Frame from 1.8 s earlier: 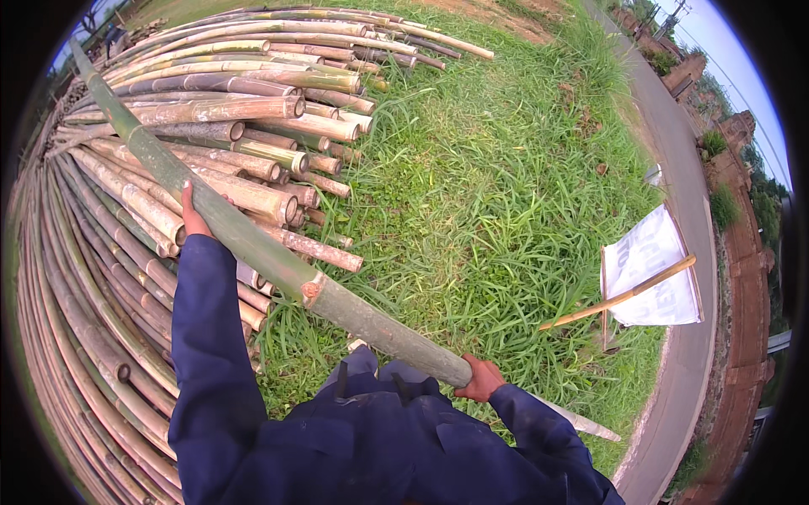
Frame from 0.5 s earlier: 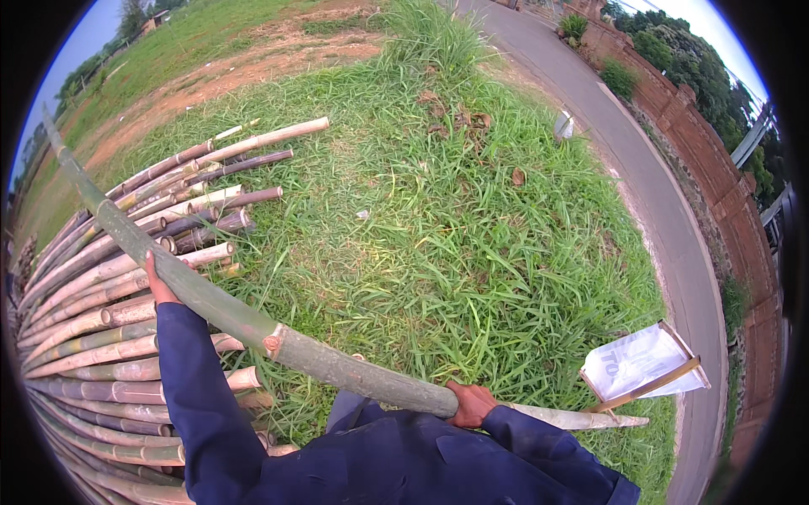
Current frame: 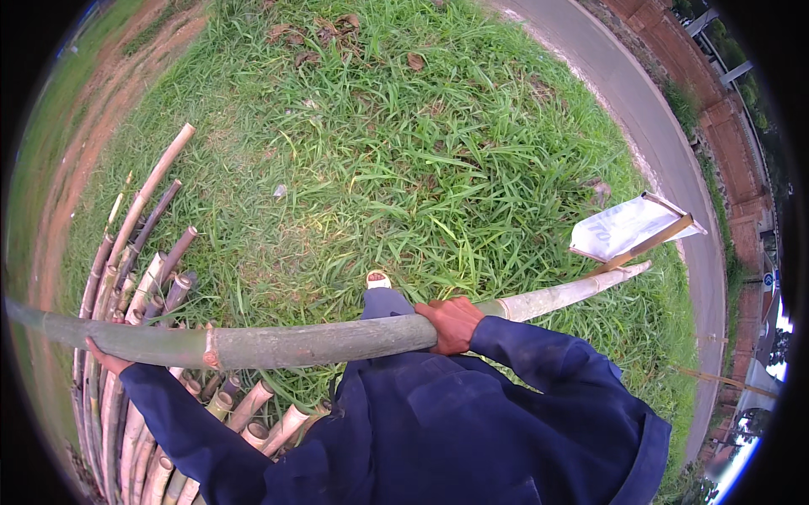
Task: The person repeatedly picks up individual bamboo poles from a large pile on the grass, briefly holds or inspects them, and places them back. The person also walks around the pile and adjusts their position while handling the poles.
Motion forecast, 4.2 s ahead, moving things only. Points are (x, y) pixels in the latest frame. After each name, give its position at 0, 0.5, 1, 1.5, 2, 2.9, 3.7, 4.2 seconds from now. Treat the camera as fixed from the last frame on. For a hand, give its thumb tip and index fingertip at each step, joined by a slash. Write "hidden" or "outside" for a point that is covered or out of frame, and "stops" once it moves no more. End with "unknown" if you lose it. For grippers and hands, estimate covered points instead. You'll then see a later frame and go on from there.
long green bamboo pole: (227, 346) (213, 305) (201, 237) (196, 176) (229, 138) (223, 152) stops
left hand: (90, 341)/(108, 324) (92, 260)/(111, 254) (100, 193)/(116, 190) (117, 127)/(132, 130) (169, 162)/(169, 171) (184, 205)/(199, 214) (288, 290)/(299, 295) (405, 329)/(410, 336)
right hand: (430, 345)/(423, 314) (396, 308)/(384, 283) (307, 270)/(311, 239) (261, 192)/(272, 172) (281, 165)/(292, 150) (315, 188)/(321, 187) (278, 161)/(274, 162) (236, 277)/(235, 282)

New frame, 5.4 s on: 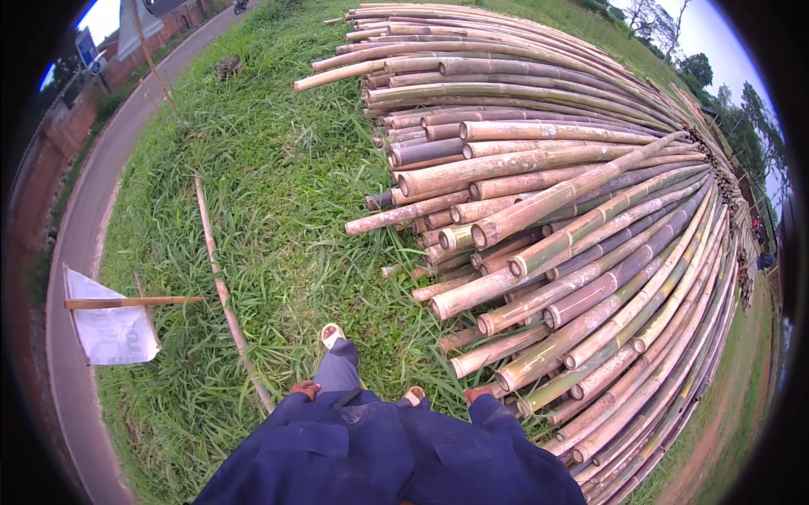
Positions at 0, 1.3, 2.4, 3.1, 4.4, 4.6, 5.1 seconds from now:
left hand: (318, 386)/(314, 381) (252, 254)/(261, 262) (231, 178)/(232, 180) (236, 143)/(237, 144) (274, 77)/(274, 80) (287, 67)/(287, 71) (313, 60)/(311, 64)
right hand: (462, 393)/(466, 398) (351, 192)/(352, 193) (289, 113)/(293, 122) (259, 27)/(257, 28) outside outside outside

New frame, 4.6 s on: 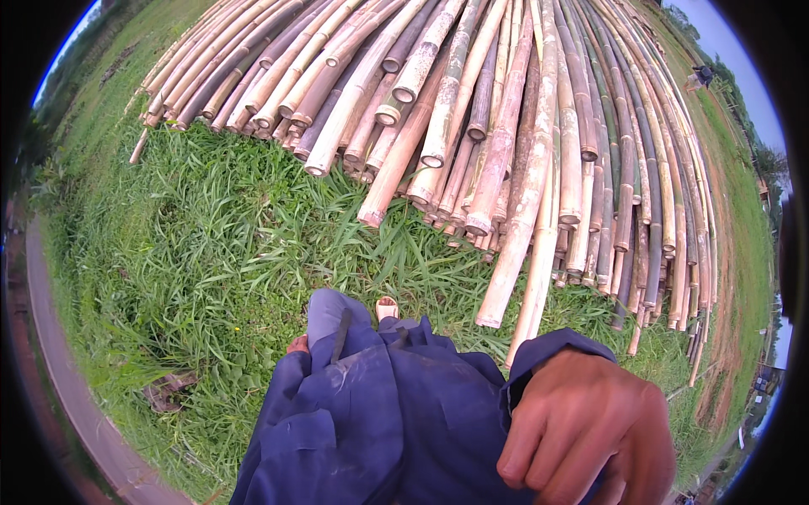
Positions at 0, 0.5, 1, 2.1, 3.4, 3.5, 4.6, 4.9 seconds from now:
left hand: (308, 337)/(305, 336) (284, 263)/(287, 270) (256, 221)/(259, 223) (300, 197)/(293, 198) (276, 185)/(271, 191) (274, 184)/(269, 190) (300, 197)/(304, 197) (399, 174)/(385, 176)
right hand: outside (373, 112)/(391, 82) (357, 66)/(370, 62) (494, 122)/(495, 124) (380, 43)/(389, 39) (376, 41)/(385, 36) (480, 174)/(470, 172) (461, 182)/(456, 191)

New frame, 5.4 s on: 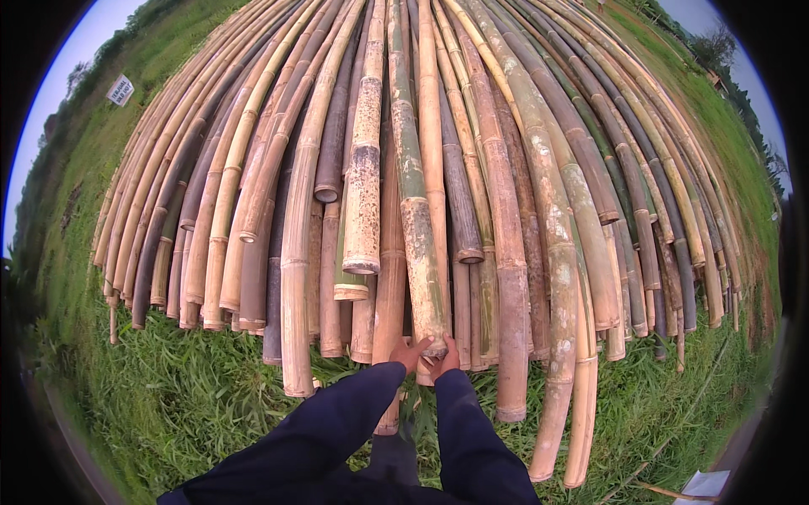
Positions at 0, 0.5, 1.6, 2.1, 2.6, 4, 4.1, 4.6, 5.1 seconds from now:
mottled green and tan bamboo pole: (408, 177) (405, 167) (318, 132) (193, 156) (184, 159) hidden hidden hidden hidden
reddish-tan bamboo pole with whitish patches: (392, 265) (392, 265) (392, 265) (392, 265) (392, 265) (398, 192) (399, 185) (363, 177) (221, 213)
left hand: (429, 338)/(406, 340) (355, 260)/(342, 271) (328, 325)/(340, 328) (152, 320)/(141, 309) (294, 362)/(287, 345) (397, 410)/(381, 405) (399, 413)/(380, 405) (364, 439)/(351, 414) (190, 384)/(180, 369)
right hand: (447, 335)/(440, 335) (454, 330)/(476, 332) (342, 365)/(359, 337) (225, 343)/(240, 315) (415, 395)/(421, 393) (410, 393)/(393, 397) (410, 393)/(394, 396) (372, 418)/(358, 414) (198, 380)/(212, 375)

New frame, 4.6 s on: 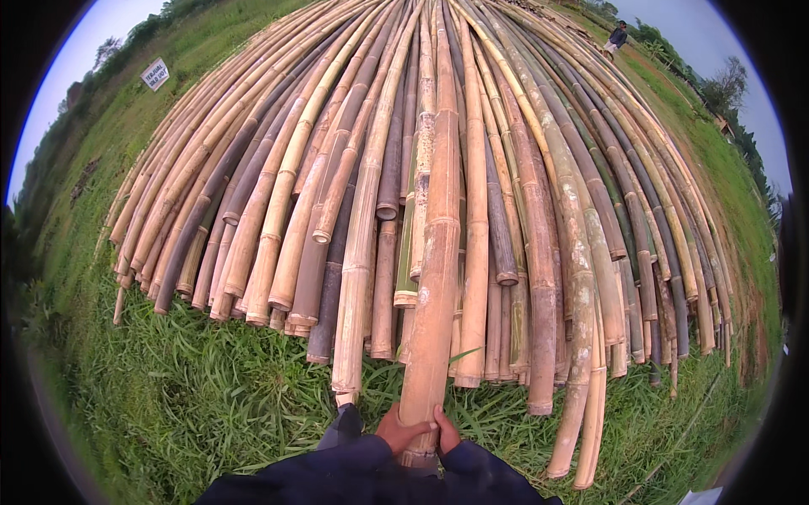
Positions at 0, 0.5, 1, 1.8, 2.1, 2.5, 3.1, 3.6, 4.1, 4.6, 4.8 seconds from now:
reddish-tan bamboo pole with whitish patches: (444, 202) (293, 211) (281, 211) (284, 207) (279, 223) (272, 214) (305, 153) stops
left hand: (429, 424)/(410, 406) (239, 371)/(222, 356) (256, 379)/(225, 363) (253, 381)/(231, 364) (249, 380)/(231, 363) (233, 372)/(212, 347) (314, 361)/(306, 354) (423, 345)/(407, 343) (438, 361)/(425, 357) (397, 402)/(384, 398) (373, 435)/(361, 435)
right hand: (436, 405)/(416, 406) (248, 369)/(257, 366) (399, 395)/(403, 380) (436, 434)/(448, 425) (456, 454)/(468, 446) (469, 472)/(482, 468) (472, 438)/(470, 441) (574, 429)/(582, 429) (561, 451)/(563, 461) (536, 498)/outside (539, 493)/(535, 498)

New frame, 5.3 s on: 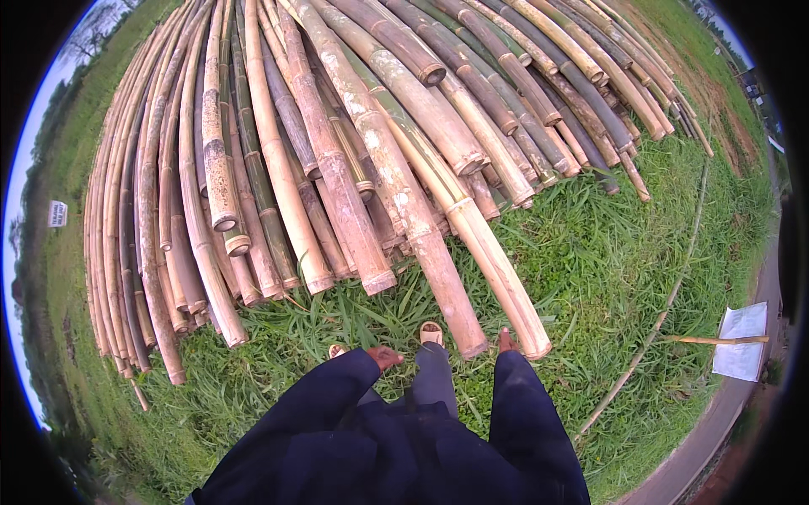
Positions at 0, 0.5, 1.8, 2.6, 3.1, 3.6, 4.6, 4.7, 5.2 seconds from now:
olive bamboo pole with white lichen spots: (377, 139) (359, 116) (229, 225) (200, 169) (205, 174) (210, 127) stops
left hand: (400, 359)/(392, 355) (468, 330)/(446, 324) (237, 404)/(242, 388) (254, 386)/(224, 375) (258, 377)/(228, 375) (302, 383)/(280, 369) (490, 299)/(474, 306) (489, 299)/(473, 306) (494, 311)/(472, 319)
right hand: (504, 328)/(500, 336) (471, 313)/(467, 328) (251, 380)/(260, 386) (316, 361)/(324, 359) (394, 387)/(401, 385) (476, 399)/(478, 396) (605, 391)/(601, 390) (617, 381)/(613, 381) (616, 385)/(616, 384)

